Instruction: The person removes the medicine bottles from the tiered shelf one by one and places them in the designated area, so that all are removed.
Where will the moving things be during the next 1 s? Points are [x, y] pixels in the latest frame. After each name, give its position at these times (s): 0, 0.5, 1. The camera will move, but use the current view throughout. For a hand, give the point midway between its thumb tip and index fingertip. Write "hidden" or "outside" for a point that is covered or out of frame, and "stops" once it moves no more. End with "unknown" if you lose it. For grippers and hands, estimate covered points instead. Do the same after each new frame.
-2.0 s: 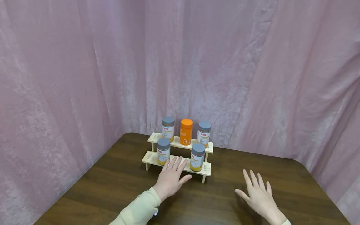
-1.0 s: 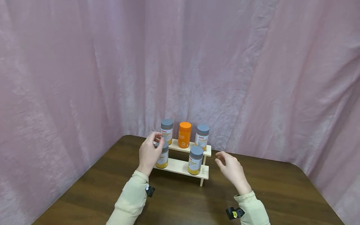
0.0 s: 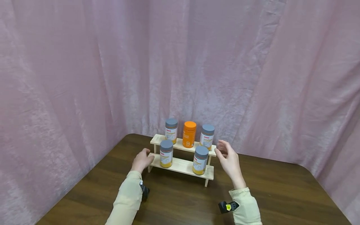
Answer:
right hand: [215, 144] [214, 134] [208, 130]

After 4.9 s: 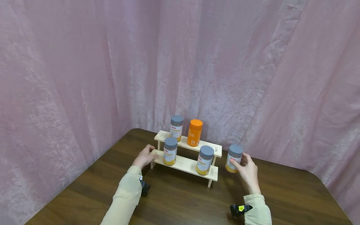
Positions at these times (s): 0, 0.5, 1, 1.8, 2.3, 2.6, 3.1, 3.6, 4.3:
right hand: [234, 155] [233, 159] [232, 161] [233, 162] [237, 160] [243, 158] [243, 153] [235, 145] [211, 133]

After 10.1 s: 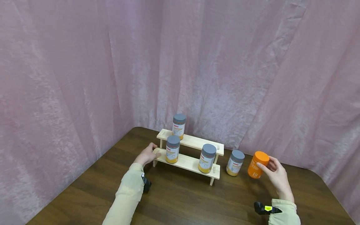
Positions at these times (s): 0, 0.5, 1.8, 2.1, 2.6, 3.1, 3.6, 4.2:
right hand: [259, 159] [257, 163] [259, 163] [262, 159] [261, 152] [253, 146] [234, 142] [218, 140]

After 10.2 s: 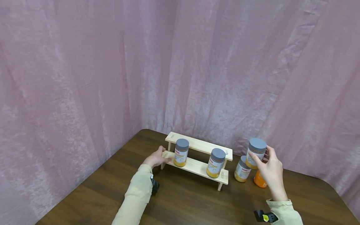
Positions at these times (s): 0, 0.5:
gray-lidded white and yellow medicine bottle: [255, 153] [264, 157]
right hand: [255, 148] [264, 151]

